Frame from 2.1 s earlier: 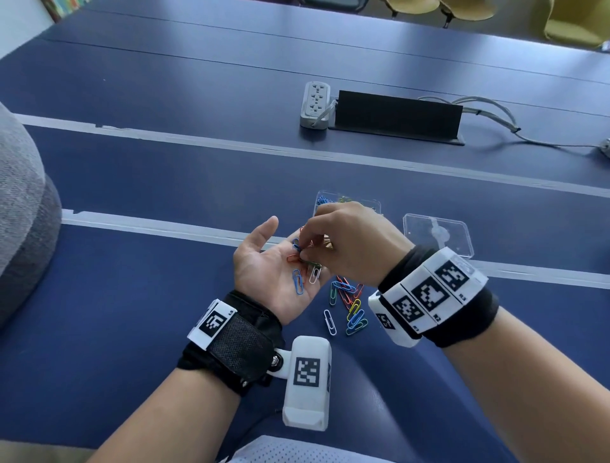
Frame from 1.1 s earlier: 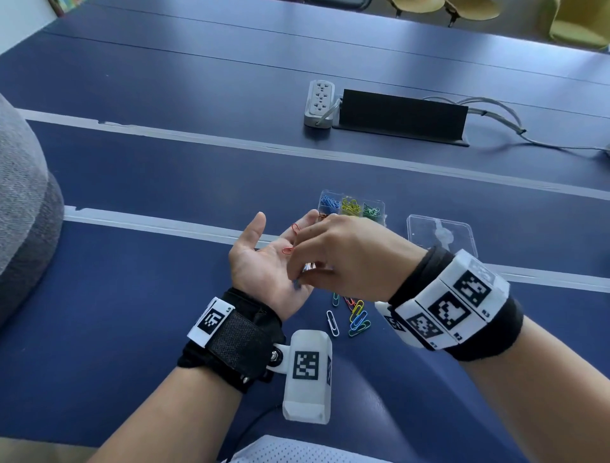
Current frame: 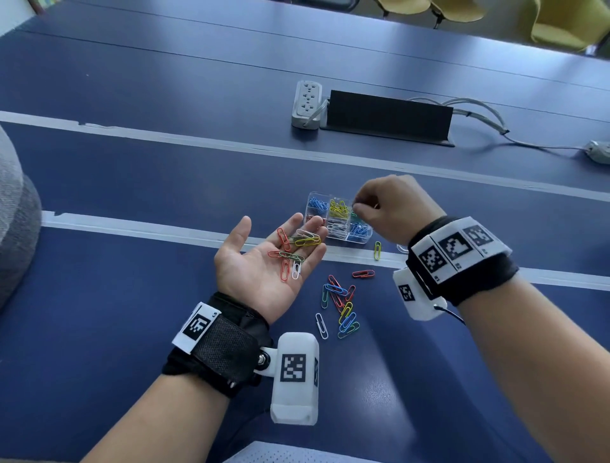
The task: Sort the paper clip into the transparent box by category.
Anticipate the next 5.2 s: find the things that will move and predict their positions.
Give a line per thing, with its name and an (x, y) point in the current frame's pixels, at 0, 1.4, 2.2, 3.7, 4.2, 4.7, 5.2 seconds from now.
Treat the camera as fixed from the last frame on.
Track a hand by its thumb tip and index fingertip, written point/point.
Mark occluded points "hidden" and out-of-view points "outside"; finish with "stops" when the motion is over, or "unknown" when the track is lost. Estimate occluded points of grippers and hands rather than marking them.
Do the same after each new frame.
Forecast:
yellow paper clip: (305, 242) (302, 242) (335, 205) hidden hidden hidden hidden
white paper clip: (296, 269) (299, 272) (292, 271) (293, 280) (301, 232) hidden hidden
right hand: (357, 205)/(354, 210) (314, 241)/(306, 242) (335, 200)/(331, 201) (297, 278)/(288, 278) (311, 230)/(301, 231) (335, 215)/(335, 219) (334, 210)/(321, 213)

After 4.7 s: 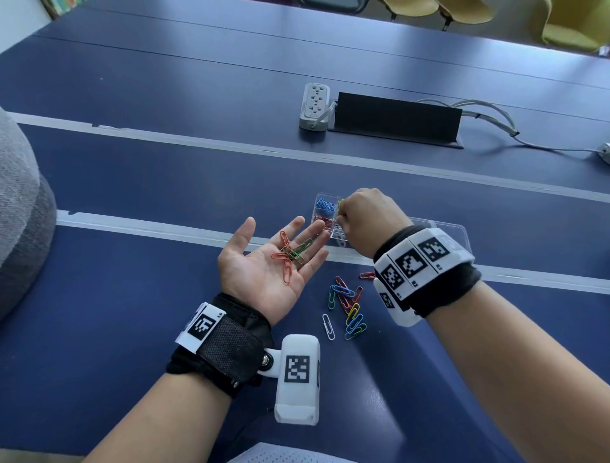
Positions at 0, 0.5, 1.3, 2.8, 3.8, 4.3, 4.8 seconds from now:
green paper clips: (296, 252) (295, 250) (293, 251) (296, 266) hidden hidden hidden
red paper clips: (284, 257) (283, 257) (282, 257) (290, 264) (288, 259) (292, 259) (294, 264)
right hand: (343, 216)/(342, 220) (343, 210)/(329, 213) (332, 253)/(343, 258) (300, 267)/(299, 268) (378, 211)/(355, 216) (376, 185)/(354, 187) (305, 242)/(286, 239)

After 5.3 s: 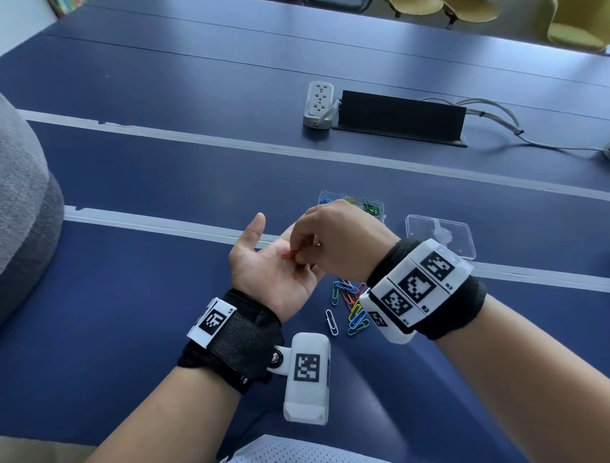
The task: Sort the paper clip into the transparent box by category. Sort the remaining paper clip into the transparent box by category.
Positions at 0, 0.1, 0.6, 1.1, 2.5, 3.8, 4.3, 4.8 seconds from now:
red paper clips: (290, 254) (288, 252) (302, 278) (331, 208) hidden hidden hidden hidden
bunch of mixed-color paper clips: (352, 305) (352, 305) (352, 305) (352, 305) (352, 305) hidden (338, 266) (315, 270)
red paper clip: (371, 272) (371, 272) (371, 272) (371, 272) (382, 313) hidden (365, 261) hidden
left hand: (265, 216)/(319, 217) (264, 215)/(320, 215) (266, 220)/(316, 225) (292, 235)/(308, 234) (339, 323)/(340, 267) (338, 284)/(341, 282) (336, 275)/(344, 273) (324, 256)/(350, 265)
right hand: (296, 257)/(286, 254) (298, 252)/(290, 251) (307, 278)/(301, 279) (344, 206)/(333, 207) (368, 349)/(364, 277) (370, 283)/(360, 284) (367, 259)/(357, 261) (314, 273)/(292, 269)

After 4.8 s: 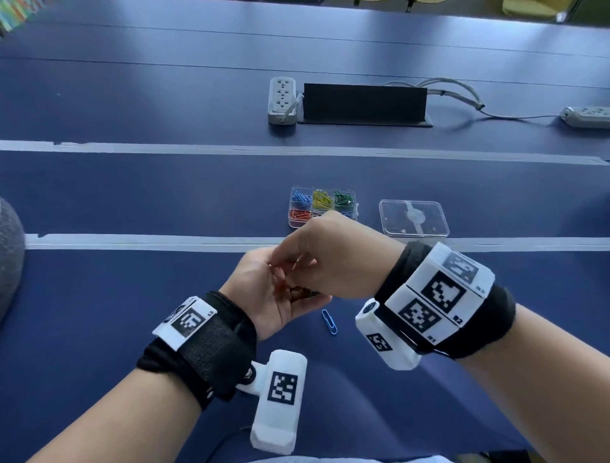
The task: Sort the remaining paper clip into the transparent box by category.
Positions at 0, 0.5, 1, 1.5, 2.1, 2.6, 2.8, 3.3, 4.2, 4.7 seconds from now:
bunch of mixed-color paper clips: (289, 266) (266, 274) (277, 273) (304, 263) (301, 261) (306, 257) (303, 260) (294, 265) (289, 270) (277, 269)
white paper clip: (315, 309) (315, 309) (308, 280) (300, 250) (299, 251) (301, 251) (303, 253) (292, 253) (293, 258) (278, 259)
blue paper clip: (329, 322) (329, 322) (327, 294) hidden hidden (297, 255) (298, 258) (296, 264) (299, 270) (283, 265)
yellow paper clip: hidden hidden hidden (317, 261) (320, 254) (323, 248) (322, 251) hidden hidden hidden
left hand: (298, 252)/(322, 258) (263, 256)/(289, 242) (269, 246)/(299, 242) (298, 235)/(330, 228) (294, 240)/(325, 222) (296, 261)/(330, 219) (297, 247)/(325, 216) (285, 257)/(314, 232) (264, 219)/(320, 220) (251, 219)/(304, 217)
right hand: (287, 270)/(265, 269) (319, 319)/(331, 288) (332, 292)/(325, 294) (314, 227)/(292, 226) (317, 243)/(307, 242) (313, 219)/(312, 217) (314, 230)/(297, 231) (298, 259)/(274, 253) (296, 257)/(273, 256) (285, 267)/(277, 267)

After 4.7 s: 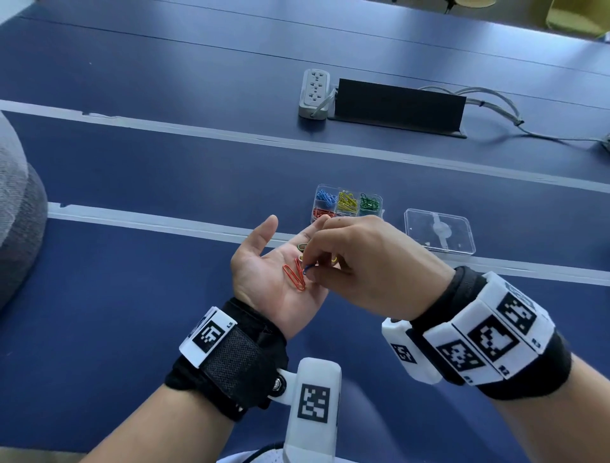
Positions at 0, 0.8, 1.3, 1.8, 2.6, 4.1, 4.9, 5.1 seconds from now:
bunch of mixed-color paper clips: (298, 269) (280, 258) (285, 259) (294, 268) (296, 256) (297, 261) (295, 261) (292, 259)
white paper clip: (302, 260) (278, 258) (285, 259) (303, 259) hidden hidden hidden hidden
yellow paper clip: hidden (299, 244) (305, 246) (309, 245) (316, 243) (342, 189) (349, 196) (347, 198)
green paper clips: hidden (279, 242) (288, 243) (296, 247) (299, 239) stops
left hand: (279, 215)/(331, 219) (249, 218)/(296, 215) (257, 216)/(303, 214) (274, 216)/(322, 217) (272, 215)/(314, 215) (273, 221)/(316, 221) (272, 220)/(314, 220) (268, 218)/(312, 217)
right hand: (309, 269)/(301, 268) (324, 183)/(316, 182) (341, 181)/(317, 183) (307, 263)/(297, 256) (344, 211)/(339, 214) (347, 192)/(337, 188) (355, 189)/(346, 185) (348, 189)/(342, 188)

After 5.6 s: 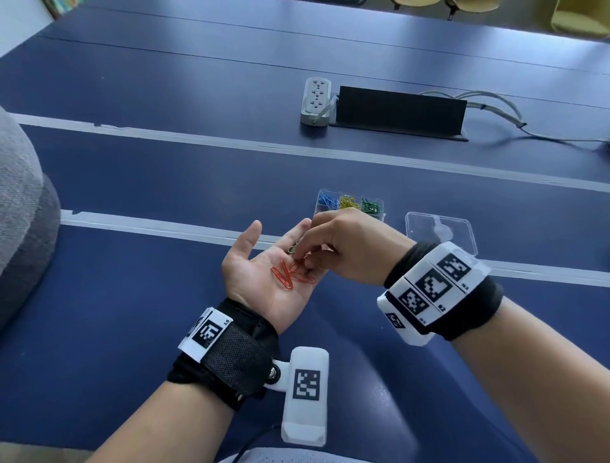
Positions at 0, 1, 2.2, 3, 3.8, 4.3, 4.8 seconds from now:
green paper clips: (293, 248) hidden (302, 246) (286, 244) (291, 252) (371, 194) (369, 215)
left hand: (262, 219)/(315, 221) (269, 219)/(330, 227) (247, 214)/(325, 220) (232, 217)/(300, 222) (254, 219)/(319, 223) (288, 226)/(311, 223) (283, 223)/(309, 221)
right hand: (307, 258)/(292, 258) (298, 267)/(286, 279) (298, 227)/(296, 231) (331, 202)/(329, 208) (298, 244)/(296, 245) (378, 192)/(367, 194) (375, 206)/(360, 213)

